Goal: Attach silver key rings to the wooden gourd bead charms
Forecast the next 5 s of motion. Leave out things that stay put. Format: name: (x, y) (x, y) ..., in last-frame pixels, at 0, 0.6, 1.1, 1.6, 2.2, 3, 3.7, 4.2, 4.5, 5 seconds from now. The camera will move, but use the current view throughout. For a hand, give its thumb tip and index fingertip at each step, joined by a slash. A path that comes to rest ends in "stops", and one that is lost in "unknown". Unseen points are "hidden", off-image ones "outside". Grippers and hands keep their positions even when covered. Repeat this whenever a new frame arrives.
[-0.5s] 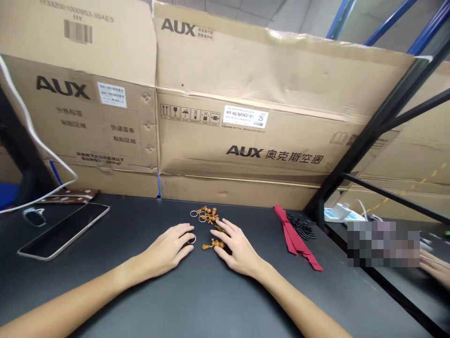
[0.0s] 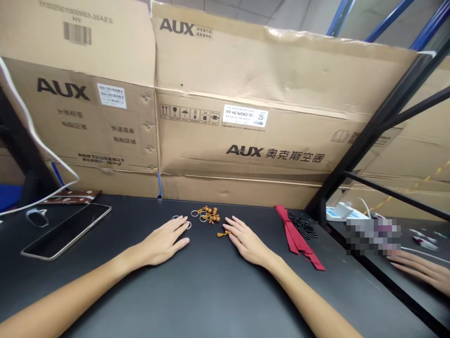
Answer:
silver key ring: (187, 225) (184, 222) (181, 219) stops
silver key ring: hidden hidden (207, 255) (202, 255) (199, 252) stops
wooden gourd bead charm: (214, 218) (214, 218) (205, 243) (212, 252) (213, 254) (213, 250) (211, 254) (209, 258) (212, 250) (209, 256)
left hand: (187, 242)/(190, 225) (204, 242)/(208, 223) (196, 274)/(210, 262) (196, 268)/(201, 263) (196, 262)/(195, 259) (198, 256)/(199, 258) (198, 254)/(198, 258) (198, 255)/(199, 259) (197, 252)/(198, 259) (198, 251)/(199, 258)
right hand: (230, 235)/(222, 227) (218, 245)/(215, 233) (217, 252)/(207, 238) (214, 260)/(211, 252) (215, 260)/(211, 255) (215, 254)/(213, 250) (211, 259)/(208, 255) (210, 262)/(207, 259) (215, 252)/(214, 250) (211, 260)/(208, 257)

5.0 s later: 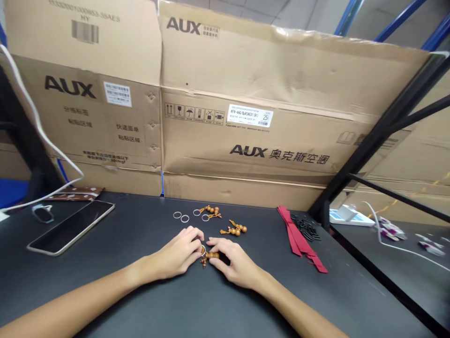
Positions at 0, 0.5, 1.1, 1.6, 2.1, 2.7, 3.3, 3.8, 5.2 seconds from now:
silver key ring: (202, 250) (201, 251) (194, 238) (194, 237) (193, 231) (188, 228) (181, 223) stops
silver key ring: (205, 218) (205, 218) (205, 218) (205, 218) (205, 218) (207, 236) (210, 263) (202, 259) (203, 259)
wooden gourd bead charm: (212, 255) (215, 250) (223, 238) (224, 237) (227, 236) (231, 235) (236, 233) stops
wooden gourd bead charm: (215, 212) (215, 212) (215, 212) (215, 212) (215, 212) (215, 212) (209, 243) (213, 262) (218, 257)
left hand: (200, 250)/(201, 257) (199, 250)/(200, 255) (197, 246)/(202, 233) (194, 242)/(198, 225) (193, 243)/(199, 225) (208, 238)/(210, 221) (198, 280)/(216, 268) (202, 269)/(204, 263) (201, 261)/(202, 267)
right hand: (213, 260)/(210, 256) (217, 253)/(215, 250) (223, 245)/(218, 229) (229, 240)/(218, 234) (229, 239)/(221, 229) (225, 242)/(218, 232) (217, 256)/(207, 250) (214, 262)/(211, 263) (215, 257)/(215, 261)

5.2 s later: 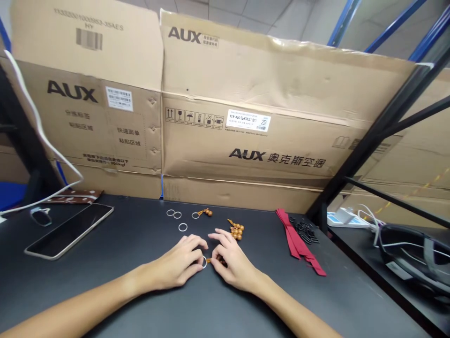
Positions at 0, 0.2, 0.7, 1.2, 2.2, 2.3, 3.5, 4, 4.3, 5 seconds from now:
silver key ring: (202, 262) (201, 261) (201, 263) (203, 261) hidden hidden (187, 231) stops
silver key ring: (195, 215) (195, 215) (195, 215) (195, 215) (201, 223) (206, 238) (208, 266) (209, 261) (209, 262) (207, 277)
wooden gourd bead charm: (207, 212) (207, 212) (207, 212) (207, 212) (208, 213) (203, 223) (198, 263) (202, 268) stops
left hand: (201, 265)/(201, 270) (202, 265)/(201, 269) (203, 267)/(203, 270) (200, 263)/(201, 268) (199, 237)/(205, 232) (201, 252)/(209, 251) (196, 258)/(195, 266) (200, 270)/(201, 278) (200, 269)/(201, 277) (201, 267)/(202, 270)
right hand: (215, 260)/(214, 264) (212, 266)/(213, 269) (212, 267)/(213, 271) (217, 258)/(216, 261) (213, 265)/(208, 254) (216, 257)/(210, 248) (211, 271)/(212, 273) (210, 266)/(212, 269) (210, 265)/(213, 267) (214, 269)/(213, 270)

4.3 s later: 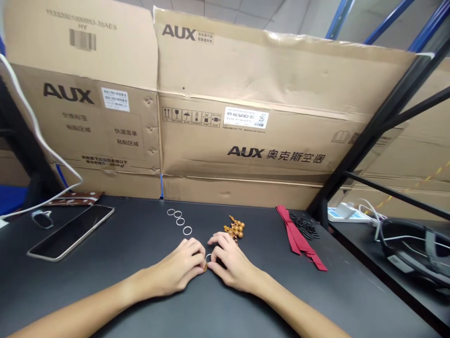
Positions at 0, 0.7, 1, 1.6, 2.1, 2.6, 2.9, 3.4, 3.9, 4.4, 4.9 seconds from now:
silver key ring: (210, 260) (208, 275) (209, 277) (211, 272) (212, 269) (211, 264) (209, 261) (208, 257) (204, 254) (202, 255) (195, 246)
wooden gourd bead charm: (203, 266) (203, 266) (204, 268) (205, 269) (203, 271) (202, 275) (201, 283) (215, 276) (220, 259) (219, 257) (223, 250)
left hand: (201, 267)/(202, 275) (202, 265)/(203, 269) (202, 265)/(203, 271) (204, 266)/(203, 274) (207, 275)/(208, 284) (202, 257)/(211, 260) (199, 260)/(208, 264) (195, 264)/(211, 261) (199, 263)/(208, 261) (199, 253)/(199, 262) (194, 246)/(192, 253)
right hand: (211, 263)/(213, 265) (215, 267)/(214, 268) (214, 269)/(214, 271) (213, 265)/(214, 267) (214, 262)/(215, 264) (212, 260)/(209, 261) (208, 279)/(205, 277) (213, 266)/(217, 274) (214, 258)/(214, 260) (215, 254)/(215, 259) (218, 249)/(218, 248)

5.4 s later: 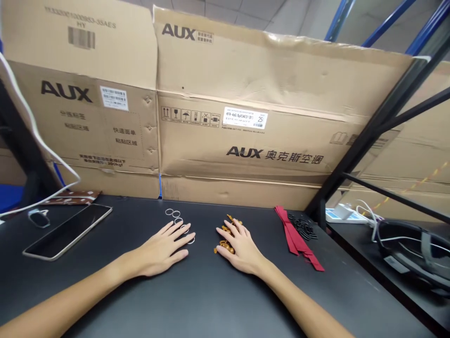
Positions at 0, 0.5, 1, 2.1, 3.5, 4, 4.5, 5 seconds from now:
silver key ring: (191, 239) (188, 235) (185, 230) (185, 230) (195, 242) (195, 245) (197, 250) (197, 251)
wooden gourd bead charm: (225, 245) (228, 237) (232, 237) (232, 237) (229, 241) (220, 251) (217, 253) (216, 254)
left hand: (185, 253)/(195, 235) (186, 255)/(196, 231) (190, 278)/(201, 244) (189, 281)/(201, 245) (190, 266)/(200, 258) (191, 257)/(198, 253) (192, 252)/(198, 256) (193, 253)/(197, 257)
right hand: (218, 247)/(218, 230) (224, 236)/(220, 222) (205, 298)/(198, 255) (211, 288)/(204, 248) (231, 241)/(226, 243) (217, 250)/(214, 252) (219, 259)/(211, 252) (218, 257)/(212, 255)

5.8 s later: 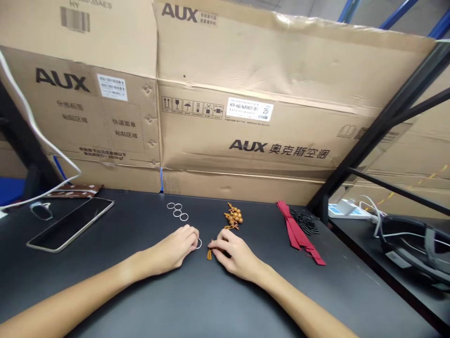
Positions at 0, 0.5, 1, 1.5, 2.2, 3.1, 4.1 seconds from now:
left hand: (195, 244)/(194, 253) (198, 247)/(197, 252) (198, 244)/(199, 250) (202, 243)/(199, 253) (203, 243)/(199, 254) (201, 251)/(199, 249) (198, 249)/(199, 250)

